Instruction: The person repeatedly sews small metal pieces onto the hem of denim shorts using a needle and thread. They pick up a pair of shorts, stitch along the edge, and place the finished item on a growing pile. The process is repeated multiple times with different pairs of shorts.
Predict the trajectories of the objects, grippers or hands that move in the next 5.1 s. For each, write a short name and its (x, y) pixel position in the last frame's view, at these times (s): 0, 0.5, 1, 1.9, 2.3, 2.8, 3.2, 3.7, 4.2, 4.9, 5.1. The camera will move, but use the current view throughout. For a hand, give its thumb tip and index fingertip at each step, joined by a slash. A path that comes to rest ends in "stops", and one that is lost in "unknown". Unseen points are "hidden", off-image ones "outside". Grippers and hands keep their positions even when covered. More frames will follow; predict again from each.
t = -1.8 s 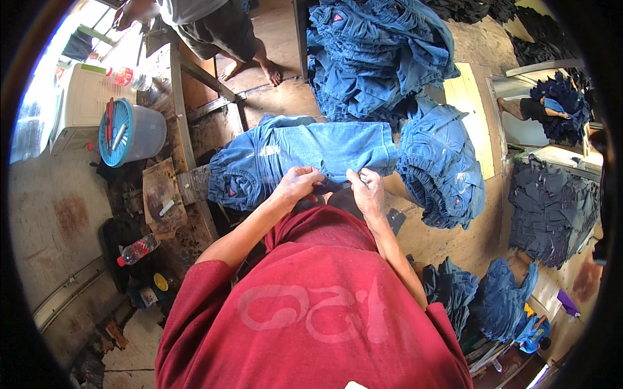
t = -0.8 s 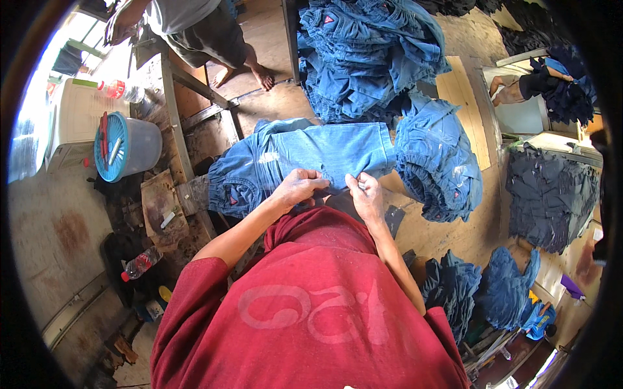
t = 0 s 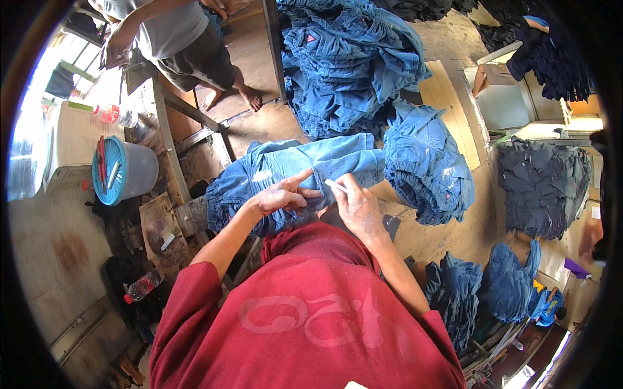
small white hand tool: (335, 186) (334, 177) (329, 179) (325, 188) (327, 191) (344, 197) (349, 193) (350, 190) (338, 193) (408, 184) (404, 171)
left hand: (302, 205)/(311, 170) (303, 206)/(313, 172) (304, 204)/(314, 171) (302, 207)/(316, 169) (302, 206)/(316, 168) (313, 200)/(320, 183) (320, 196)/(317, 197) (312, 193)/(314, 195) (309, 207)/(321, 186) (239, 160)/(224, 164) (230, 153)/(218, 147)
right hand: (336, 188)/(340, 189) (337, 175)/(343, 180) (338, 173)/(338, 176) (325, 200)/(329, 187) (319, 211)/(320, 199) (345, 206)/(347, 200) (336, 190)/(344, 207) (339, 190)/(344, 206) (331, 195)/(336, 190) (397, 178)/(394, 189) (383, 168)/(395, 173)

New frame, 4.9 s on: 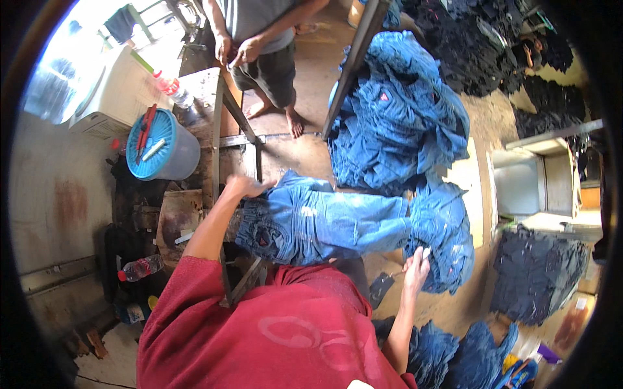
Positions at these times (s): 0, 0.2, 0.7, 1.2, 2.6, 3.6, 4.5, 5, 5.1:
blue denim shorts: (319, 220) (319, 218) (335, 223) (467, 232) (431, 111) stops
blue denim shorts: (443, 233) (443, 233) (443, 233) (443, 233) (456, 233) (482, 227) (394, 221) (352, 226) (351, 222)
small white hand tool: (425, 254) (425, 241) (442, 222) (559, 252) (441, 251) (515, 226) (379, 263) hidden hidden
left hand: (280, 186)/(261, 182) (276, 176)/(262, 164) (275, 207)/(276, 204) (451, 191)/(451, 187) (549, 311)/(551, 298) (499, 232)/(485, 239) (378, 202)/(376, 212) (290, 193)/(297, 199) (291, 192)/(299, 197)
right hand: (418, 247)/(412, 256) (409, 235)/(416, 241) (426, 218)/(429, 222) (555, 241)/(553, 242) (436, 254)/(442, 250) (506, 221)/(505, 221) (369, 271)/(375, 266) (291, 269)/(302, 258) (338, 261)/(350, 248)

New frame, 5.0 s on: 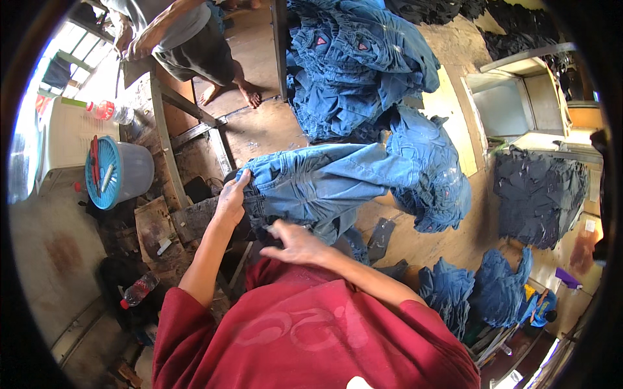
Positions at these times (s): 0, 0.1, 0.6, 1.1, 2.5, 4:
blue denim shorts: (319, 185) (319, 180) (322, 180) (324, 177) (298, 183) (294, 176)
small white hand tool: hidden hidden hidden (407, 115) (394, 167) (329, 188)
left hand: (246, 169)/(257, 173) (247, 168)/(257, 170) (271, 187)/(277, 187) (239, 188)/(245, 197) (274, 209)/(271, 194) (287, 192)/(292, 187)
right hand: (268, 247)/(277, 232) (312, 227)/(323, 209) (391, 162)/(402, 168) (402, 119)/(408, 119) (376, 165)/(390, 169) (293, 197)/(322, 196)

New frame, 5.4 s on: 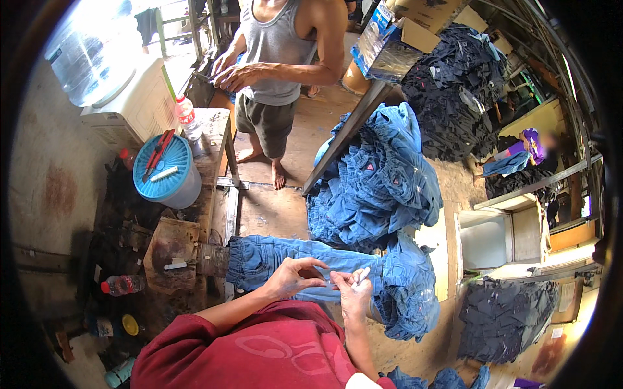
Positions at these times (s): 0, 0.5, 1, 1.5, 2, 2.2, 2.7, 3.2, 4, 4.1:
small white hand tool: (361, 277) (344, 280) (342, 284) (349, 284) (309, 229) (299, 226) (339, 324) (359, 367) hidden hidden
left hand: (322, 283)/(325, 268) (317, 270)/(319, 265) (313, 266)/(317, 262) (316, 270)/(322, 273) (285, 274)/(283, 268) (291, 282)/(287, 277) (269, 263)/(262, 242) stops
right hand: (333, 272)/(351, 278) (324, 275)/(334, 281) (319, 279)/(328, 276) (332, 277)/(345, 286) (296, 224)/(310, 230) (284, 225)/(293, 225) (400, 317)/(393, 320) (360, 361)/(351, 366) (340, 355)/(335, 358) (339, 350)/(334, 353)

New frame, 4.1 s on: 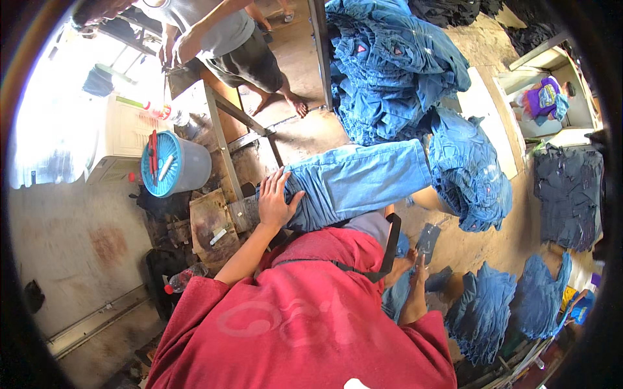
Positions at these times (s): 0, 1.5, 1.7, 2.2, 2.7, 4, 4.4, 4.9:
small white hand tool: hidden hidden hidden hidden (441, 172) (363, 175) (347, 168) (347, 181)
left hand: (303, 191)/(287, 172) (334, 183)/(332, 173) (331, 184)/(329, 173) (330, 182)/(328, 173) (342, 171)/(337, 158) (345, 159)/(334, 157) (346, 158)/(338, 157) (347, 159)/(339, 156)
right hand: (420, 258)/(416, 262) (452, 186)/(453, 180) (441, 168)/(442, 169) (442, 176)/(441, 178) (428, 168)/(437, 168) (365, 181)/(365, 175) (349, 175)/(347, 165) (350, 187)/(348, 181)

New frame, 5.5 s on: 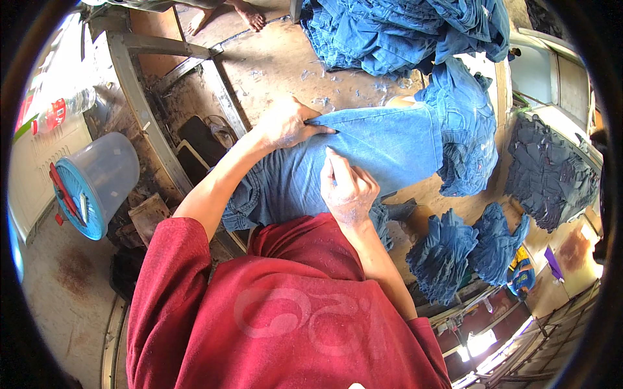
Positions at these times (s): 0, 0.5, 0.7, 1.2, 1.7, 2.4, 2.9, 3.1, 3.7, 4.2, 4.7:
small white hand tool: (329, 154) (336, 185) (334, 158) (337, 182) (333, 162) (337, 173) (338, 172) (337, 161) (338, 164) (338, 162) (334, 174)
right hand: (333, 160)/(331, 151) (338, 187)/(337, 180) (337, 169)/(336, 159) (340, 183)/(338, 176) (337, 172)/(335, 161) (340, 176)/(339, 166) (341, 175)/(338, 167) (340, 169)/(338, 164) (341, 172)/(340, 167) (338, 170)/(337, 162) (337, 178)/(335, 170)

